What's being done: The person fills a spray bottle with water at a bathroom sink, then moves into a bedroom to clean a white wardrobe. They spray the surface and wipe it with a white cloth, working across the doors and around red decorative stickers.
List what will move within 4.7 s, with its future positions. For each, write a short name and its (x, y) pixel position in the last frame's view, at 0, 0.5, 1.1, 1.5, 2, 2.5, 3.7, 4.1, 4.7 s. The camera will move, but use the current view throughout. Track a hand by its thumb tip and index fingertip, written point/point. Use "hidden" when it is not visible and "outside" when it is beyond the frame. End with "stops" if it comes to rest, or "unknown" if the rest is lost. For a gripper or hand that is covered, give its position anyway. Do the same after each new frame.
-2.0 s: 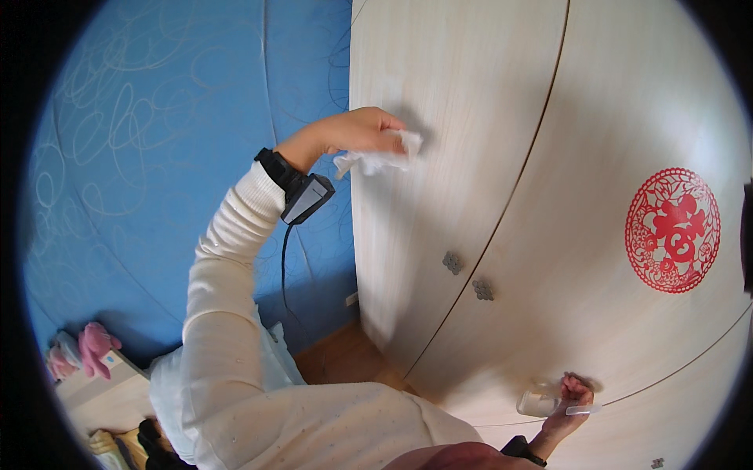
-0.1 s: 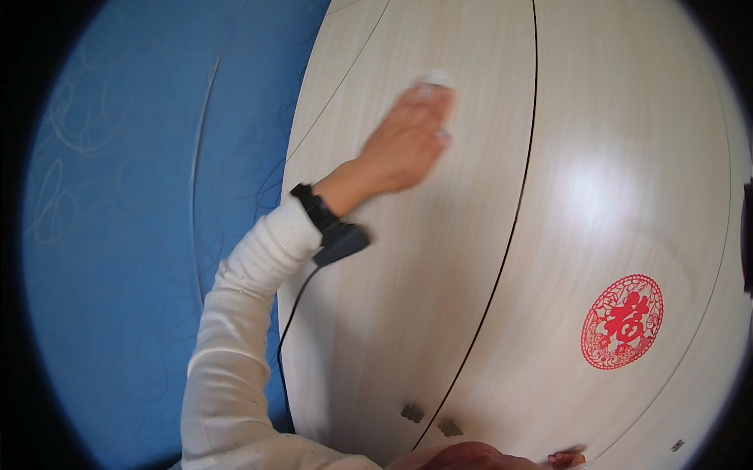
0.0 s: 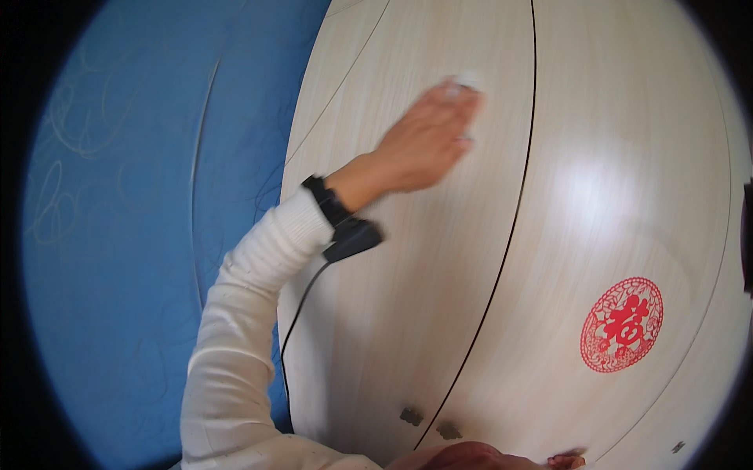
white cleaning cloth: (465, 86) (469, 66) (473, 44) (713, 124) outside (672, 70) (632, 191) (672, 221) (706, 254)
clear spray bottle: hidden hidden hidden outside (572, 469) outside outside outside outside
left hand: (461, 141)/(475, 97) (390, 1)/outside (473, 99)/(483, 59) (706, 161)/(707, 138) outside (684, 81)/(671, 64) (610, 248)/(625, 229) (532, 99)/(521, 64) (690, 293)/(705, 264)
right hand: (573, 460)/(563, 457) (582, 461)/(561, 462) (574, 461)/(556, 465) (574, 458)/(558, 462) (573, 459)/(561, 459) (564, 460)/(553, 463) outside outside outside

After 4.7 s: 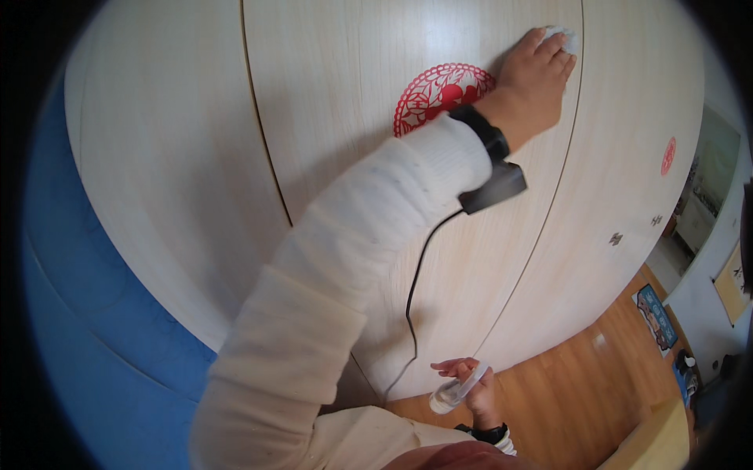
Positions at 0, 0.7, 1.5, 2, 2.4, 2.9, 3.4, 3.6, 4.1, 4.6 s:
white cleaning cloth: (560, 41) (434, 86) (401, 61) (526, 116) (495, 227) (445, 344) (500, 254) (526, 123) (519, 83) (529, 87)
clear spray bottle: (456, 390) (468, 392) (502, 380) (504, 389) (520, 373) (446, 359) (408, 364) (372, 370) (319, 395) (325, 387)
left hand: (552, 81)/(563, 51) (445, 67)/(478, 35) (409, 49)/(443, 31) (529, 161)/(533, 126) (502, 295)/(516, 284) (460, 385)/(456, 347) (428, 398)/(435, 339) (389, 390)/(389, 346) (327, 402)/(322, 366) (333, 390)/(331, 360)
right hand: (460, 362)/(449, 372) (470, 363)/(461, 375) (508, 354)/(496, 362) (512, 360)/(502, 375) (533, 345)/(519, 355) (448, 360)/(446, 325) (518, 259)/(521, 247) (534, 133)/(532, 118) (532, 87)/(533, 62) (526, 113)/(522, 97)

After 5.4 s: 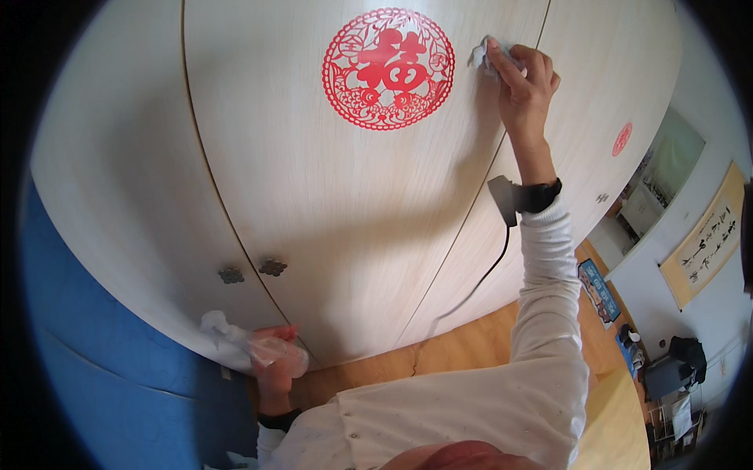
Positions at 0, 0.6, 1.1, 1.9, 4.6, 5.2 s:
white cleaning cloth: (492, 56) (475, 5) outside outside outside outside
clear spray bottle: (264, 348) (272, 338) (275, 341) (270, 348) (285, 349) (272, 350)
left hand: (276, 358)/(270, 326) (281, 349)/(278, 323) (286, 358)/(278, 326) (283, 359)/(278, 331) (299, 363)/(288, 335) (294, 364)/(283, 335)
right hand: (489, 50)/(476, 28) (490, 27)/(482, 3) (468, 3)/outside (483, 5)/outside (478, 6)/outside (507, 3)/outside

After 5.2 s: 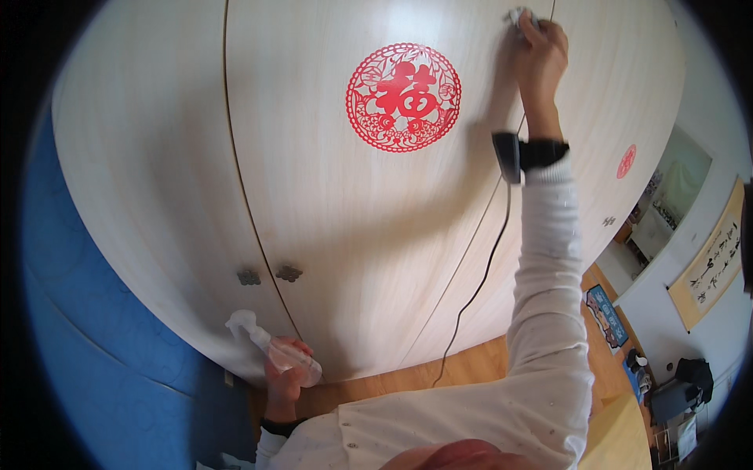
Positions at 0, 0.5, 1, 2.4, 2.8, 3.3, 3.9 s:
white cleaning cloth: (520, 19) (483, 10) (493, 41) (468, 200) (473, 195) (288, 198) (267, 233)
clear spray bottle: (280, 352) (289, 351) (288, 359) (264, 374) (262, 375) (262, 377) (250, 390)
left hand: (300, 367)/(292, 339) (306, 368)/(295, 341) (303, 375)/(295, 347) (276, 386)/(270, 358) (279, 385)/(269, 359) (280, 391)/(270, 364) (266, 403)/(255, 376)
right hand: (510, 33)/(506, 16) (501, 39)/(490, 19) (502, 72)/(498, 53) (449, 214)/(463, 194) (446, 230)/(457, 207) (310, 235)/(294, 213) (298, 247)/(271, 242)

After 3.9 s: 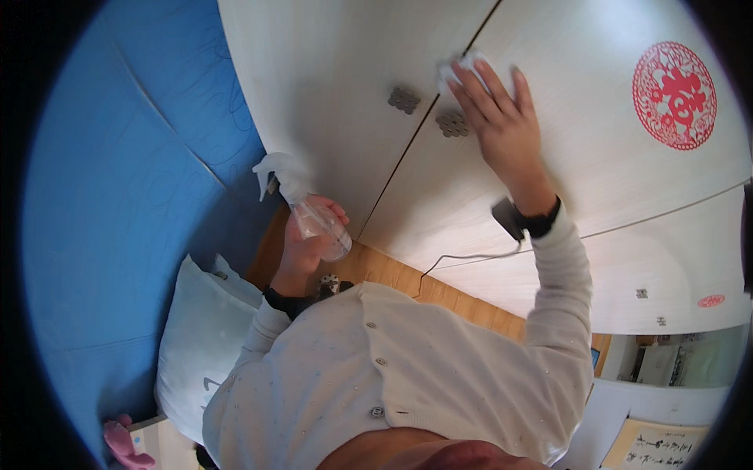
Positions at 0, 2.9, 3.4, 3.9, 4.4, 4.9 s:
white cleaning cloth: (459, 73) (402, 214) (499, 205) (427, 210) (423, 211) (397, 216)
clear spray bottle: (311, 215) (267, 225) (335, 219) (389, 226) (367, 216) (363, 214)
left hand: (321, 239)/(325, 202) (279, 242)/(282, 210) (342, 241)/(351, 211) (390, 253)/(405, 218) (371, 241)/(384, 203) (370, 238)/(381, 197)
right hand: (480, 110)/(457, 83) (409, 226)/(404, 212) (495, 223)/(493, 212) (445, 217)/(436, 209) (462, 214)/(458, 209) (449, 220)/(441, 215)

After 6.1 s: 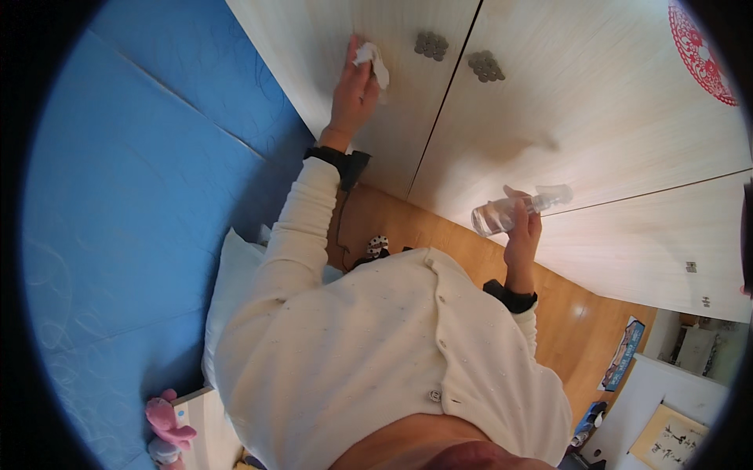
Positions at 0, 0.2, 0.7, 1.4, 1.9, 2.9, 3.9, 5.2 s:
white cleaning cloth: (372, 61) (365, 41) (462, 88) hidden hidden hidden hidden (334, 114)
clear spray bottle: (512, 211) (522, 223) (533, 231) (552, 248) (546, 226) (585, 181) (606, 154) (623, 162)
left hand: (373, 75)/(371, 55) (394, 60)/(365, 32) (471, 117)/(464, 101) unknown
right hand: (520, 201)/(512, 192) (534, 213)/(526, 204) (549, 222)/(539, 213) (570, 243)/(562, 232) (568, 219)/(558, 211) (608, 191)/(599, 178) (634, 157)/(616, 129) (652, 167)/(634, 135)

